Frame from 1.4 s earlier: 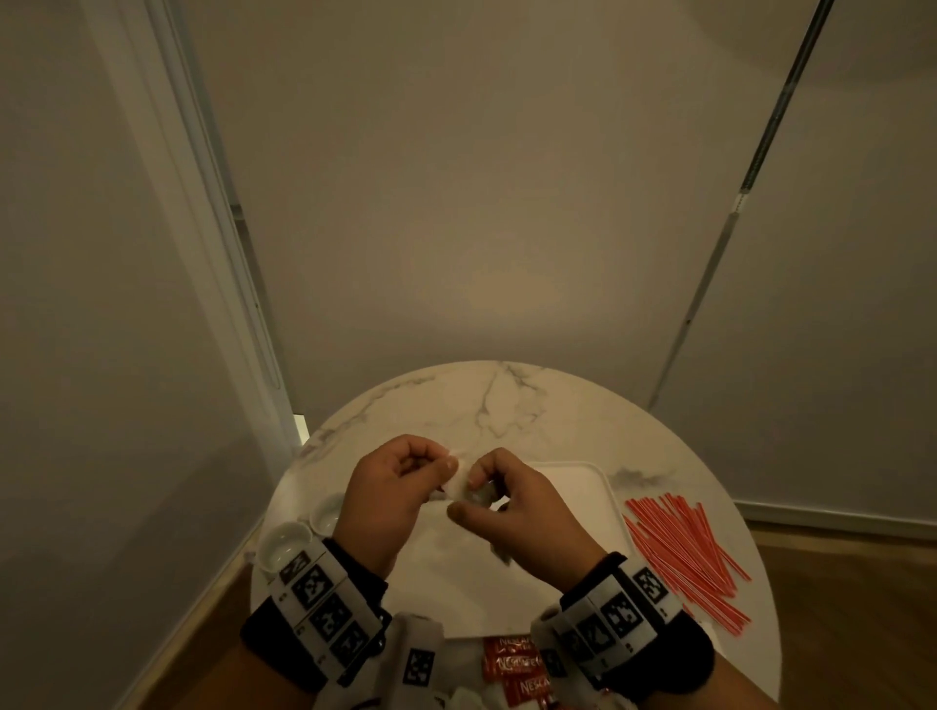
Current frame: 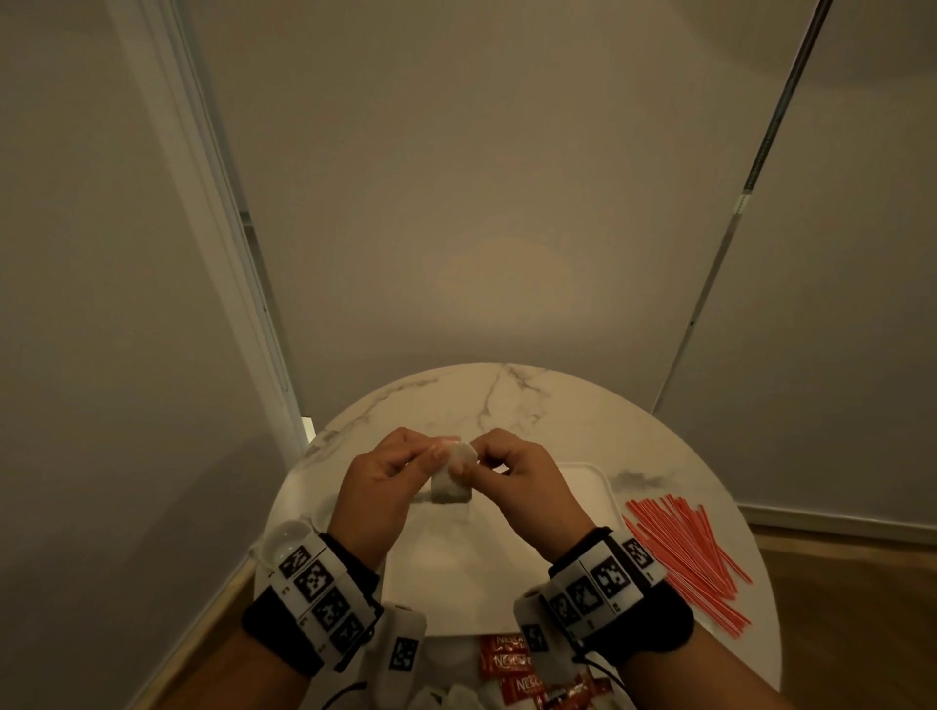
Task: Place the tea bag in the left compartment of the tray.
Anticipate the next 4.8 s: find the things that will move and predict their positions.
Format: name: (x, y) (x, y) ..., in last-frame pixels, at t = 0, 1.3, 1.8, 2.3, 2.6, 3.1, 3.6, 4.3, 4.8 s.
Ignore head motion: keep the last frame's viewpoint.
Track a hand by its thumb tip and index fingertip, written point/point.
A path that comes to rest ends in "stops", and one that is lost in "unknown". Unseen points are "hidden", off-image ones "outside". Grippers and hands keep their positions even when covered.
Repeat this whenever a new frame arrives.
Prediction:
tea bag with green tag: (452, 473) (464, 488) (467, 483) (448, 481) (431, 502) (418, 533) (409, 513) stops
left hand: (445, 452)/(458, 438) (452, 444)/(459, 437) (447, 452)/(464, 437) (433, 463)/(442, 465) (421, 487)/(424, 484) (418, 547)/(403, 532) (404, 554)/(410, 531) (412, 552)/(415, 531) (411, 547)/(413, 527)
right hand: (455, 463)/(458, 470) (473, 464)/(463, 487) (472, 457)/(463, 473) (458, 490)/(453, 481) (440, 506)/(439, 495) (421, 526)/(424, 530) (417, 506)/(417, 515) (420, 526)/(425, 534) (420, 525)/(429, 533)

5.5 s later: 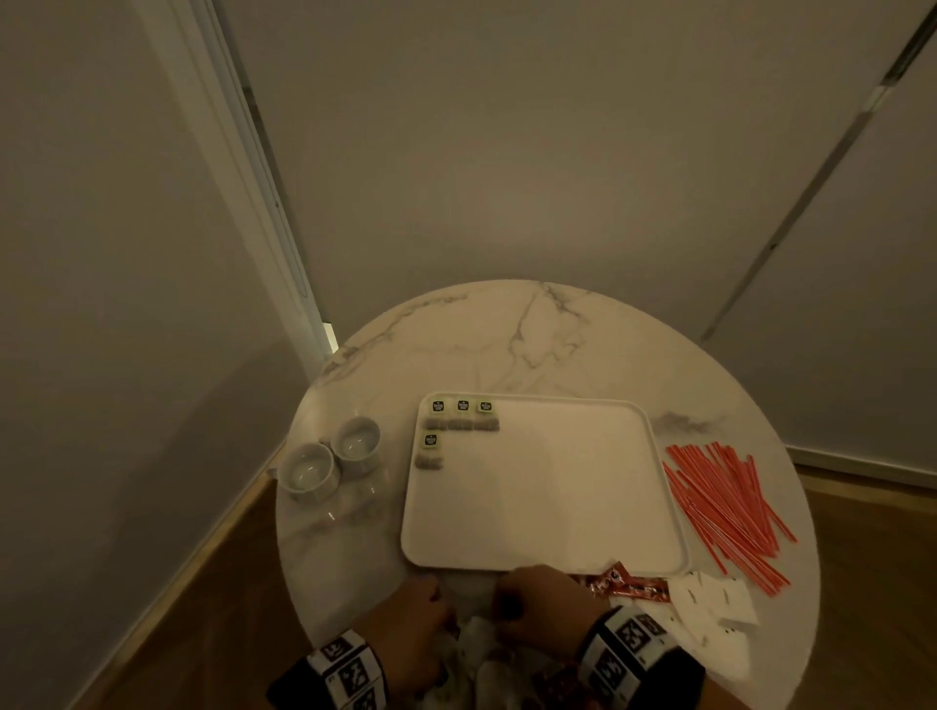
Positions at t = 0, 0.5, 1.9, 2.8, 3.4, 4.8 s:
tea bag with green tag: hidden (460, 562) (509, 464) (519, 451) (519, 442) (507, 404)
left hand: (444, 664)/(450, 630) (445, 556)/(443, 555) (498, 438)/(503, 446) (495, 430)/(520, 442) (505, 430)/(547, 448) (483, 391)/(505, 400)
right hand: (497, 622)/(494, 611) (510, 581)/(507, 582) (532, 452)/(513, 461) (547, 424)/(557, 430) (520, 465)/(524, 461) (538, 418)/(540, 409)

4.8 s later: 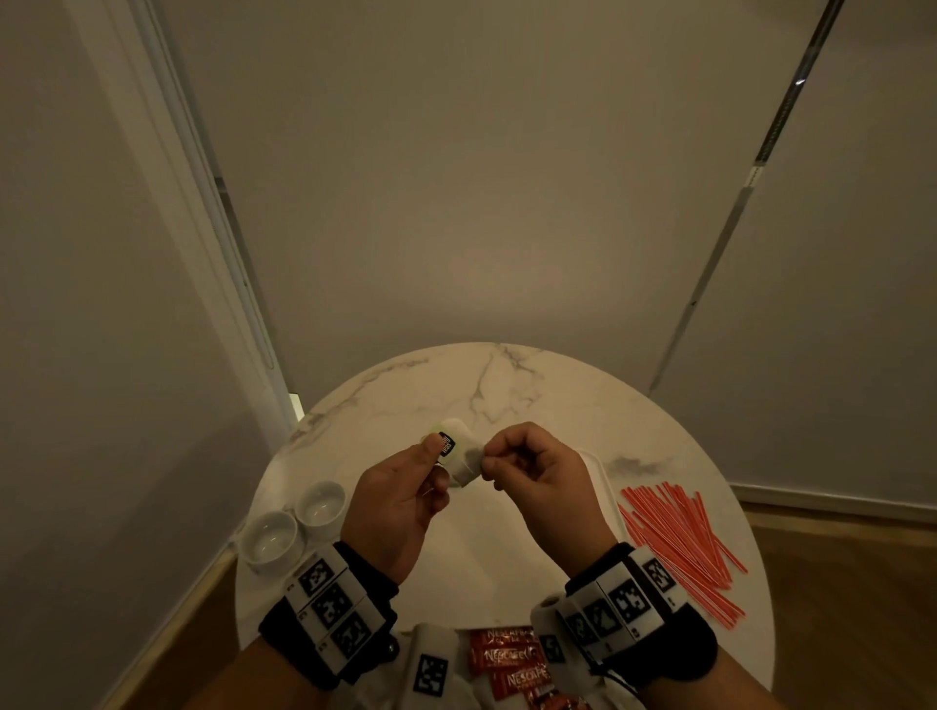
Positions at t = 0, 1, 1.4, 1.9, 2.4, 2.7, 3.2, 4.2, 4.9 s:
tea bag with green tag: (457, 452) (447, 475) (438, 494) (441, 493) (444, 490) (446, 492) (438, 523) (427, 512) (423, 507)
left hand: (434, 441)/(455, 448) (441, 467)/(449, 464) (422, 477)/(430, 473) (434, 486)/(441, 483) (431, 481)/(440, 477) (432, 479)/(439, 478) (417, 509)/(422, 505) (396, 540)/(405, 518) (387, 541)/(405, 513)
right hand: (486, 463)/(486, 454) (467, 500)/(470, 476) (458, 514)/(451, 507) (442, 487)/(452, 484) (451, 480)/(455, 481) (450, 484)/(456, 479) (447, 530)/(453, 514) (437, 522)/(433, 509) (426, 514)/(428, 508)

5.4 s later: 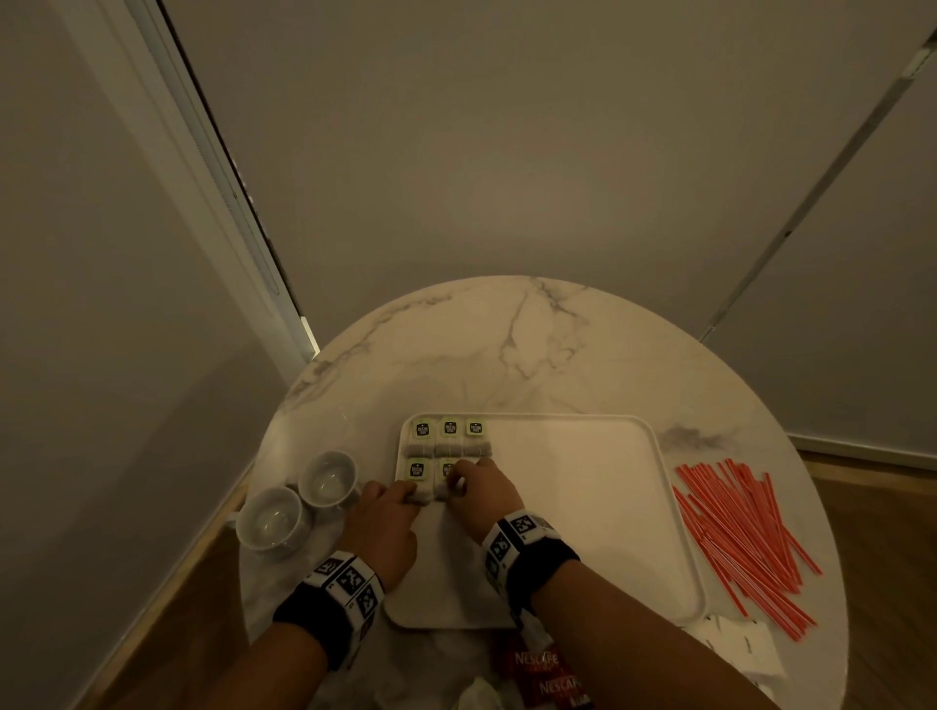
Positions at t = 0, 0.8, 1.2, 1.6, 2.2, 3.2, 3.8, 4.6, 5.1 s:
tea bag with green tag: hidden hidden (383, 708) (435, 663) (506, 534) (503, 500) (525, 573) (531, 495) (524, 491)
left hand: (407, 522)/(425, 491) outside/(377, 639) (371, 681)/(371, 686) (444, 619)/(441, 615) (493, 518)/(497, 500) (495, 494)/(502, 494) (462, 461)/(487, 461) (516, 549)/(496, 524) (501, 556)/(524, 549)
right hand: (449, 488)/(450, 481) (500, 683)/(498, 661) (509, 675)/(501, 654) (485, 642)/(475, 588) (516, 580)/(516, 572) (524, 527)/(514, 505) (502, 564)/(538, 585) (547, 460)/(535, 475) (549, 467)/(539, 494)

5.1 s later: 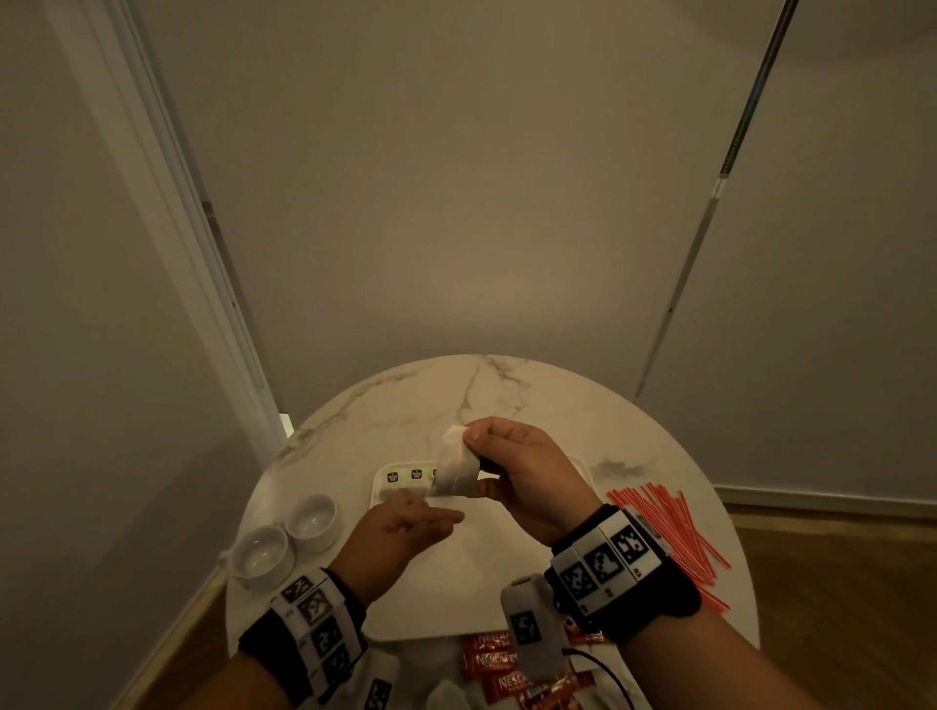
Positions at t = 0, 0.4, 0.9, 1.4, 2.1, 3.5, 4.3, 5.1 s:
tea bag with green tag: (457, 461) (447, 513) (447, 524) (458, 514) (456, 506) (441, 533) (441, 512) (439, 508)
left hand: (448, 524)/(463, 514) (444, 485)/(467, 483) (434, 467)/(457, 417) (440, 493)/(449, 495) (437, 488)/(463, 497) (434, 522)/(447, 526) (392, 537)/(401, 533) (390, 539)/(400, 532)
right hand: (468, 434)/(460, 446) (440, 484)/(443, 489) (451, 497)/(448, 501) (468, 481)/(449, 488) (469, 479)/(442, 467) (447, 526)/(448, 525) (451, 514)/(461, 507) (444, 522)/(445, 510)

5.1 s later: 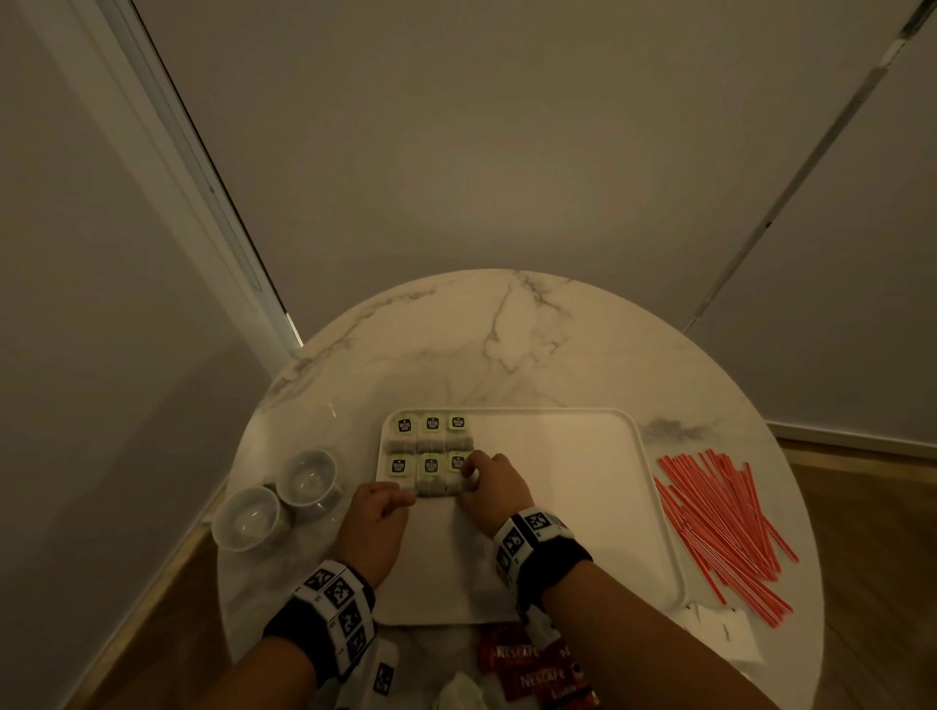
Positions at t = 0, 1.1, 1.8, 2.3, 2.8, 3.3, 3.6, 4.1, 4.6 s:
tea bag with green tag: (458, 473) (460, 474) (460, 474) (458, 477) (458, 501) stops
tea bag with green tag: hidden hidden hidden hidden hidden (462, 634) (485, 554) (453, 522) (449, 502)
left hand: (400, 505)/(412, 498) (416, 521)/(425, 500) (433, 527)/(441, 509) (476, 644)/(480, 612) (480, 667)/(494, 648) (464, 610)/(466, 618) (453, 526)/(467, 538) (430, 522)/(437, 527) (428, 487)/(437, 488)
right hand: (463, 487)/(465, 470) (465, 485)/(466, 479) (469, 484)/(462, 479) (468, 494)/(468, 471) (496, 619)/(494, 602) (468, 659)/(473, 643) (480, 579)/(498, 573) (459, 563)/(480, 540) (461, 530)/(468, 485)

